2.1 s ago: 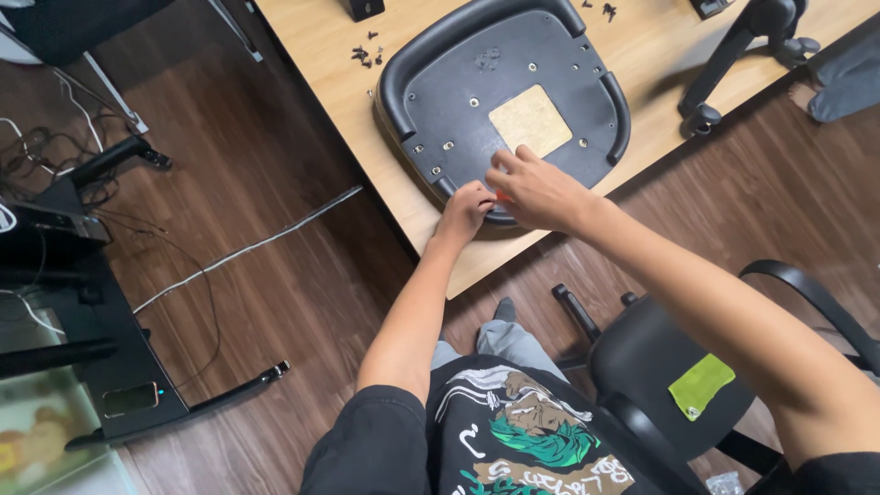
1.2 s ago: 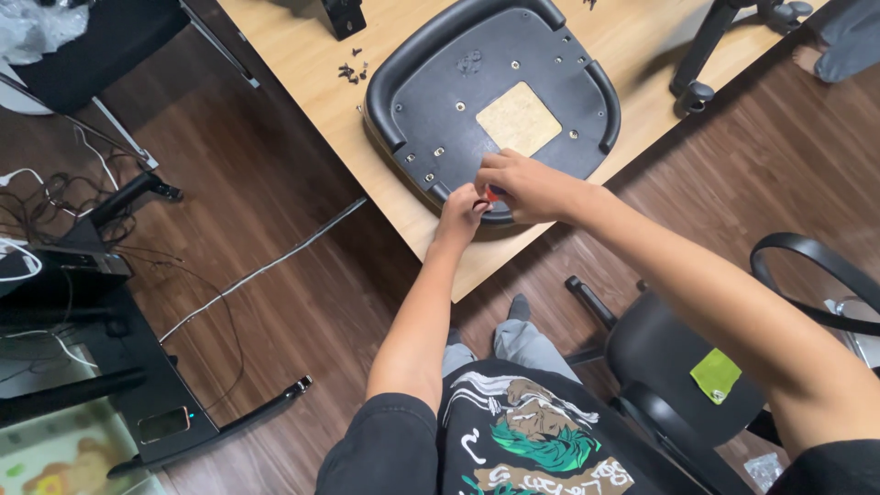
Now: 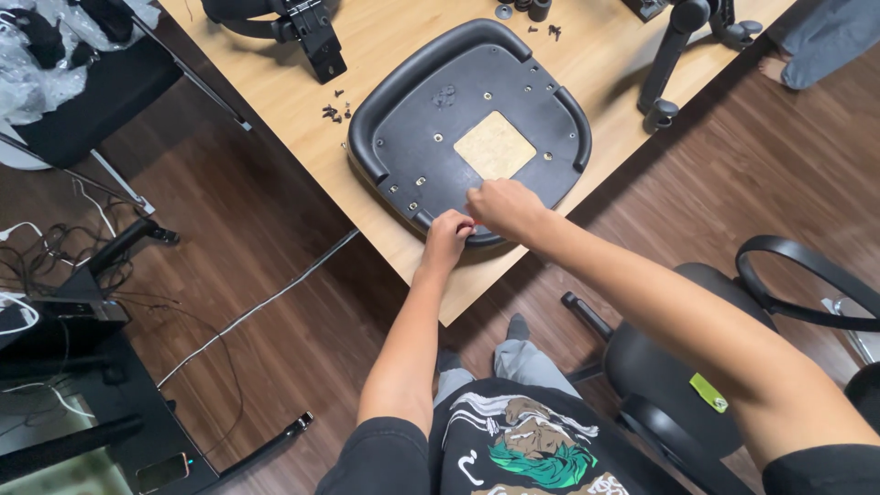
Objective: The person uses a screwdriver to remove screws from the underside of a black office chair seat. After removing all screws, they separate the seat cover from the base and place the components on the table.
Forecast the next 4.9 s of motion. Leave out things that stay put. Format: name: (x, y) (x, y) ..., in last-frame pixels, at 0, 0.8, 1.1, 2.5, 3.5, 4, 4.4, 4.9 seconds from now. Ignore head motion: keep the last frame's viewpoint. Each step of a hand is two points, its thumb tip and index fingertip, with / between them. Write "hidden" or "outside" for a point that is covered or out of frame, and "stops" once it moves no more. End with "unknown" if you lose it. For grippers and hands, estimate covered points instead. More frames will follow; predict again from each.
right hand: (468, 205)/(484, 204) (472, 207)/(484, 200) (487, 231)/(470, 229) (488, 216)/(472, 203) (466, 208)/(482, 185) (492, 222)/(479, 217) (470, 206)/(485, 190) (490, 242)/(472, 219)

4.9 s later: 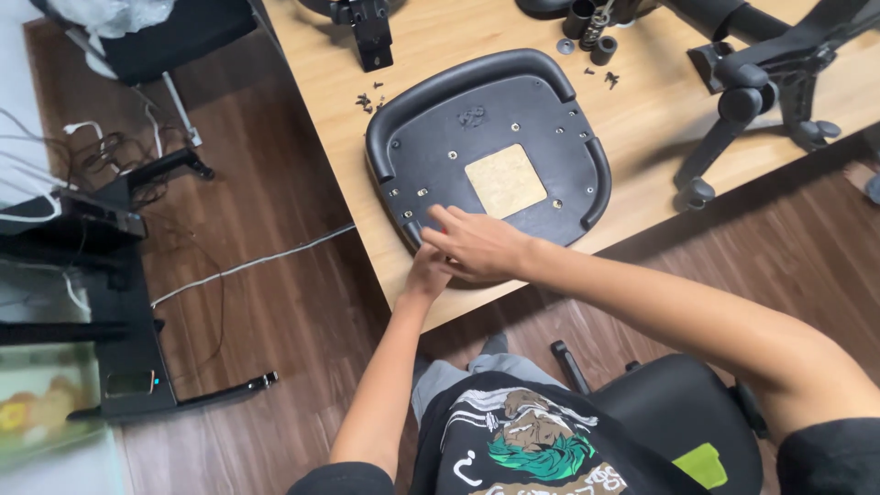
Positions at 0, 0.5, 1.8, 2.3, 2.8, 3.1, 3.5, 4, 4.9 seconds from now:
orange and blue screwdriver: (441, 248) (445, 246) (472, 160) (412, 71) (386, 40) (387, 36) (389, 52) (375, 114) (369, 145)
small metal screw: hidden hidden (416, 173) (385, 112) hidden hidden hidden hidden hidden
left hand: (461, 253)/(462, 237) (449, 258)/(452, 242) (413, 175)/(415, 168) (382, 111)/(381, 103) (400, 113)/(403, 110) (397, 111)/(396, 108) (383, 99)/(389, 99) (394, 133)/(393, 121) (377, 163)/(369, 158)
right hand: (447, 274)/(434, 248) (465, 263)/(443, 255) (479, 171)/(479, 153) (439, 112)/(440, 96) (425, 92)/(431, 83) (426, 90)/(431, 80) (435, 99)/(438, 89) (398, 154)/(400, 130) (508, 143)/(505, 128)

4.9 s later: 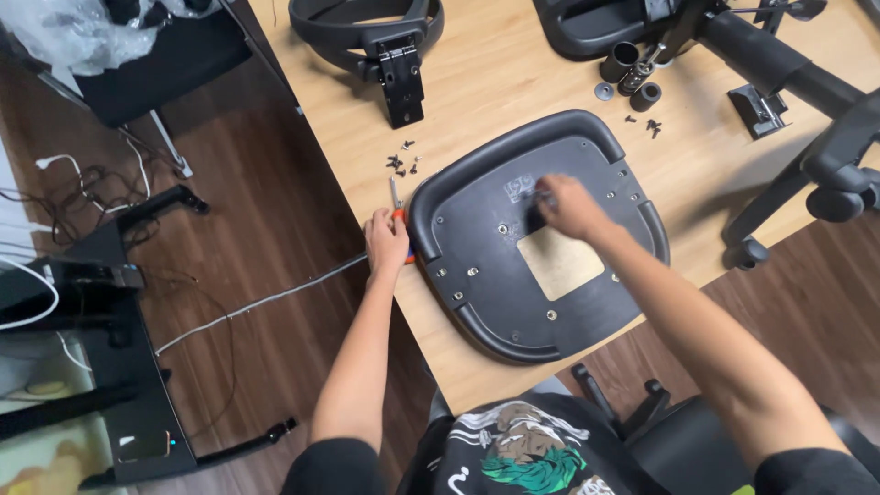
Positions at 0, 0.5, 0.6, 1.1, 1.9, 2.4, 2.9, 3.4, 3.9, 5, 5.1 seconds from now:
orange and blue screwdriver: (399, 217) (428, 214) stops
black plastic seat cover: (540, 238) (544, 238) (545, 238) (550, 219) (556, 59) (586, 3) outside outside outside (575, 26) (575, 26)
left hand: (398, 218)/(388, 212) (438, 253)/(417, 254) (442, 252)/(417, 257) (436, 230)/(415, 233) (440, 112)/(429, 101) (494, 103)/(484, 102) (487, 89)/(481, 90) (501, 100)/(500, 106) (491, 102)/(471, 103) (427, 227)/(403, 222) (427, 228)/(404, 224)
right hand: (542, 204)/(538, 187) (625, 187)/(642, 170) (624, 188)/(635, 180) (639, 161)/(640, 167) (644, 107)/(628, 101) (656, 67)/(652, 60) (634, 59)/(627, 59) (644, 30)/(659, 15) (628, 38)/(622, 45) (598, 166)/(605, 184) (599, 167)/(605, 183)

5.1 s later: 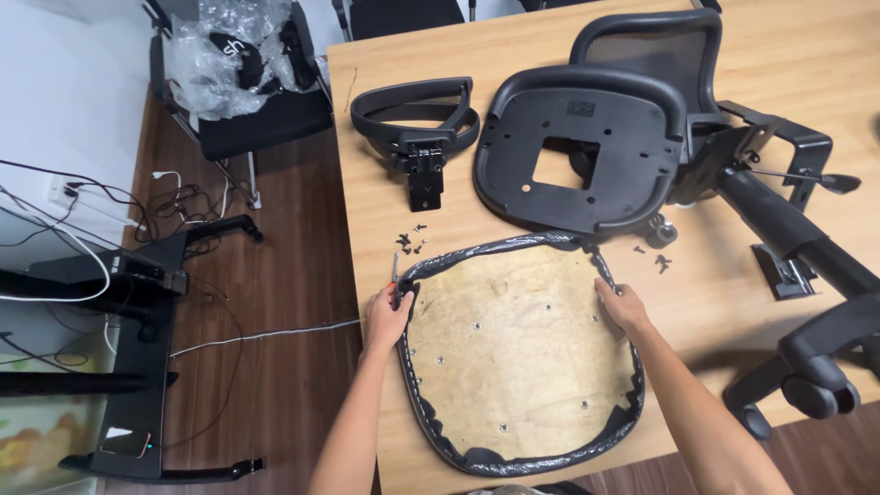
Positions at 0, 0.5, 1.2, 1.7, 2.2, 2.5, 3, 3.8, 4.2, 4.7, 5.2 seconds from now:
plywood-backed seat cushion: (520, 353) (515, 355) (516, 348) (514, 349) (525, 339) (527, 301) (566, 187) (577, 171) (580, 173) (587, 189) (587, 189)
left hand: (411, 294)/(395, 286) (413, 288)/(397, 289) (412, 276)/(405, 271) (414, 278)/(405, 264) (400, 270)/(411, 274) (416, 285)/(417, 277) (454, 201)/(450, 196) (464, 185)/(460, 188) (430, 183)/(439, 197) (389, 147)/(398, 172) (397, 134)/(397, 158)
right hand: (597, 280)/(606, 297) (605, 281)/(612, 295) (620, 286)/(617, 304) (613, 303)/(607, 304) (626, 278)/(624, 284) (641, 276)/(631, 280) (680, 212)/(672, 199) (651, 228)/(641, 222) (643, 234)/(627, 228) (596, 225)/(606, 231) (453, 136)/(459, 169)

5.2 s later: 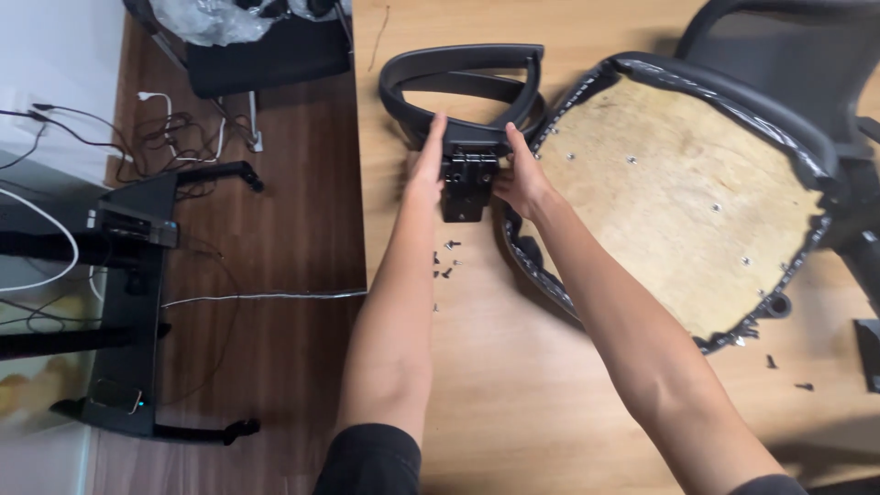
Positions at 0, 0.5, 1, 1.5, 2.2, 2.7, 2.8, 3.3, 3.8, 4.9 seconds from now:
plywood-backed seat cushion: (670, 203) (670, 203) (670, 203) (670, 203) (670, 203) (670, 203) (670, 203) (670, 203) (658, 218) (479, 115)
pair of black loop armrests: (462, 113) (474, 129) (497, 160) (503, 302) (533, 385) (542, 377) (540, 374) (539, 382) (531, 406) (531, 406)
left hand: (441, 115)/(434, 136) (468, 154)/(469, 161) (488, 221)/(480, 217) (498, 393)/(484, 370) outside/(499, 464) (541, 489)/(527, 455) (541, 483)/(520, 448) (510, 369)/(484, 385) (543, 234)/(532, 232) (407, 192)/(382, 180)
right hand: (512, 125)/(509, 157) (501, 150)/(484, 159) (533, 217)/(512, 219) (542, 388)/(524, 380) (570, 494)/(547, 480) (585, 478)/(564, 467) (586, 477)/(566, 466) (673, 364)/(691, 361) (701, 308)/(695, 301) (582, 161)/(579, 164)

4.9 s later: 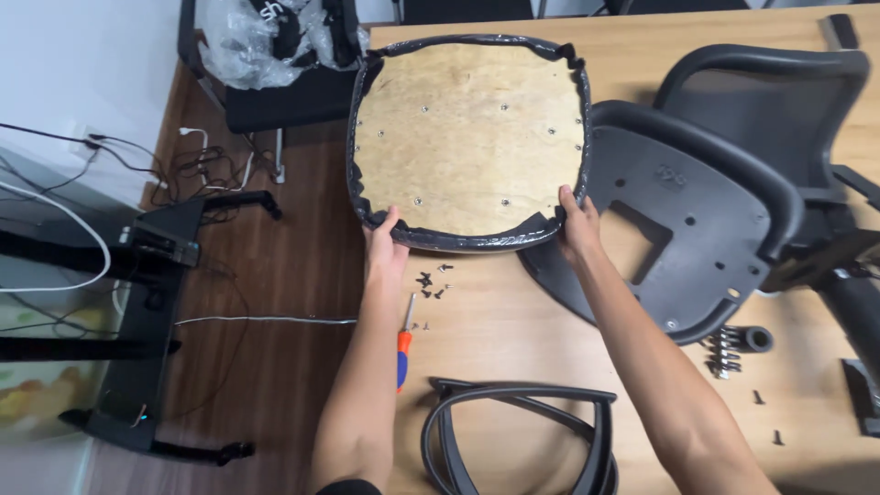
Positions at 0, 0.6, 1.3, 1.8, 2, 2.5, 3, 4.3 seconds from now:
black plastic seat cover: (663, 223) (663, 223) (653, 218) (659, 231) (692, 231) (616, 190) (537, 183) (449, 177)
plywood-backed seat cushion: (470, 143) (456, 152) (438, 136) stops
left hand: (397, 210)/(375, 199) (389, 195)/(379, 200) (526, 254)/(517, 250) (544, 275)/(534, 261) (554, 276)/(549, 271) (474, 245)/(471, 238) (469, 259)/(461, 204) (408, 250)/(372, 221)
right hand: (565, 187)/(563, 190) (542, 187)/(537, 192) (667, 278)/(675, 271) (727, 308)/(737, 307) (774, 316)/(794, 308) (713, 271)/(718, 257) (596, 247)/(636, 212) (545, 228)/(534, 238)

